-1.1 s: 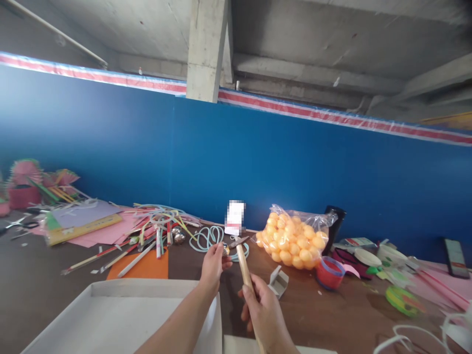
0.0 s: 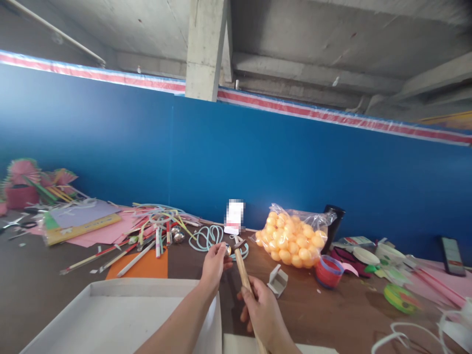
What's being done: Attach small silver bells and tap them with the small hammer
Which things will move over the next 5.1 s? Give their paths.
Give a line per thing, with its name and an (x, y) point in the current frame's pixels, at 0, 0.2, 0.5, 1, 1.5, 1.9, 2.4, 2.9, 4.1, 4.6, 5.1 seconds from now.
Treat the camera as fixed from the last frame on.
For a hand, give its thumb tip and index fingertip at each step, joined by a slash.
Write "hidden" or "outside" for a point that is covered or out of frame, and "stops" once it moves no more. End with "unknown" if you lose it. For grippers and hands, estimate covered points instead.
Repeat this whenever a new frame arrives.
small hammer with wooden handle: (246, 282) (246, 284) (246, 284) (238, 294) (235, 310) stops
small open cardboard box: (277, 281) (277, 281) (277, 281) (277, 281) (277, 281) (277, 281) (281, 288) (279, 288) (274, 270) stops
right hand: (244, 286)/(241, 278) (244, 287)/(241, 279) (244, 287)/(241, 280) (239, 299)/(233, 291) (253, 281)/(247, 277) (289, 274)/(284, 273) (282, 291)/(279, 290) (280, 289)/(278, 290) (295, 271)/(290, 262) (319, 268)/(350, 272) (321, 265)/(339, 262)

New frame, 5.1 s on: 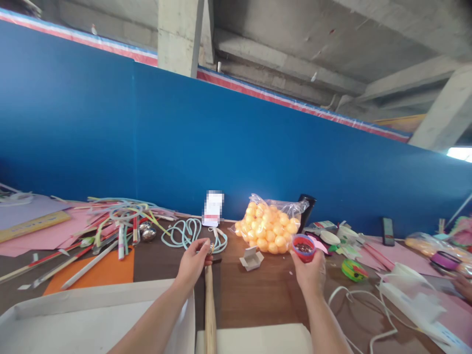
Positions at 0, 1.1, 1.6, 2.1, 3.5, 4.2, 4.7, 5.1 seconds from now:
red cup with blue rim: (304, 249) (282, 253) (281, 259) (274, 262) (263, 255) (263, 254) stops
right hand: (294, 249)/(309, 245) (272, 258)/(284, 243) (272, 261)/(281, 250) (270, 261)/(280, 256) (261, 258)/(272, 245) (260, 255)/(274, 240) stops

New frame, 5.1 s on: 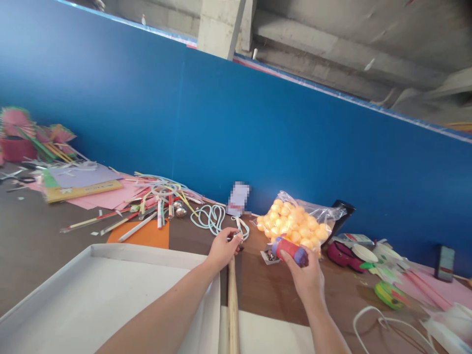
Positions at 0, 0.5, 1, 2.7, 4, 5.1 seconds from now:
red cup with blue rim: (290, 252) (287, 251) (289, 253) hidden (296, 271) (294, 252)
left hand: (241, 234)/(241, 233) (241, 234)/(241, 233) (242, 227)/(241, 221) (232, 232)/(236, 233) (234, 233)/(239, 237) (240, 236)/(242, 243)

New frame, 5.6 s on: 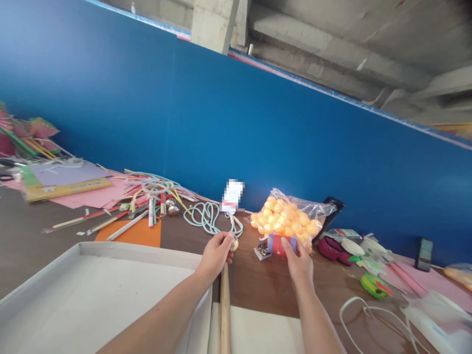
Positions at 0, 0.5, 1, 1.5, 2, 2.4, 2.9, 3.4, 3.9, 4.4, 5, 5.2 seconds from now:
red cup with blue rim: (282, 246) (286, 245) (277, 242) (279, 241) (301, 253) (292, 259) (320, 252) (326, 260) (319, 256) (329, 263) stops
right hand: (285, 240)/(294, 235) (290, 239)/(298, 236) (279, 237)/(292, 230) (281, 236)/(295, 229) (313, 246)/(298, 238) (309, 247)/(291, 238) (330, 254)/(315, 245) (343, 265)/(329, 258) (335, 258)/(321, 262) (351, 260)/(352, 260) (269, 263)/(271, 264) (270, 263)/(270, 265)

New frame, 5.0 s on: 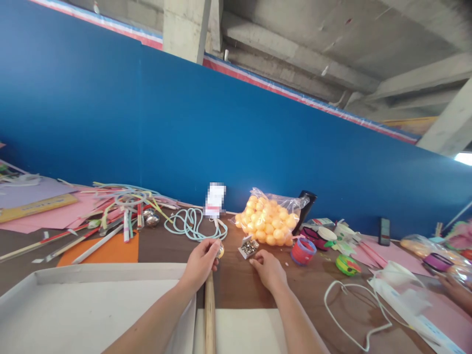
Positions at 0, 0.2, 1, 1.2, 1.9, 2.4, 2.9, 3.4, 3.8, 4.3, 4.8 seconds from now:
small orange ball with silver studs: (220, 251) (219, 251) (212, 234) (211, 234) (212, 237) (214, 239) (215, 241) (215, 243) stops
left hand: (220, 242)/(222, 247) (219, 241)/(221, 247) (207, 232)/(212, 226) (207, 231)/(211, 227) (209, 233)/(211, 229) (210, 235)/(212, 228) (214, 238)/(217, 231) stops
right hand: (254, 260)/(256, 261) (255, 260)/(255, 263) (226, 232)/(225, 233) (224, 230)/(223, 231) (225, 239)/(224, 237) (223, 240)/(221, 240) (220, 243)/(218, 243) stops

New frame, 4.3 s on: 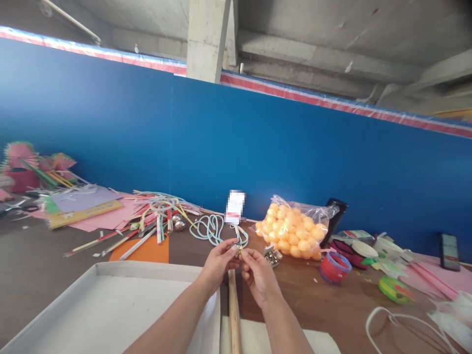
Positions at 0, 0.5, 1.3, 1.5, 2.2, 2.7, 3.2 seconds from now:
small hammer with wooden handle: (234, 299) (234, 299) (234, 299) (234, 299) (230, 290) (234, 288) (244, 259)
small orange ball with silver studs: (238, 252) (239, 252) (237, 250) (236, 251) (215, 235) stops
left hand: (237, 247)/(239, 240) (237, 247)/(239, 241) (237, 247)/(239, 242) (237, 248)/(239, 242) (217, 232)/(216, 228) stops
right hand: (244, 251)/(243, 254) (244, 251)/(243, 253) (242, 251)/(242, 256) (242, 250)/(242, 256) (231, 296)/(236, 286) (237, 294)/(240, 286) (242, 265)/(241, 253)

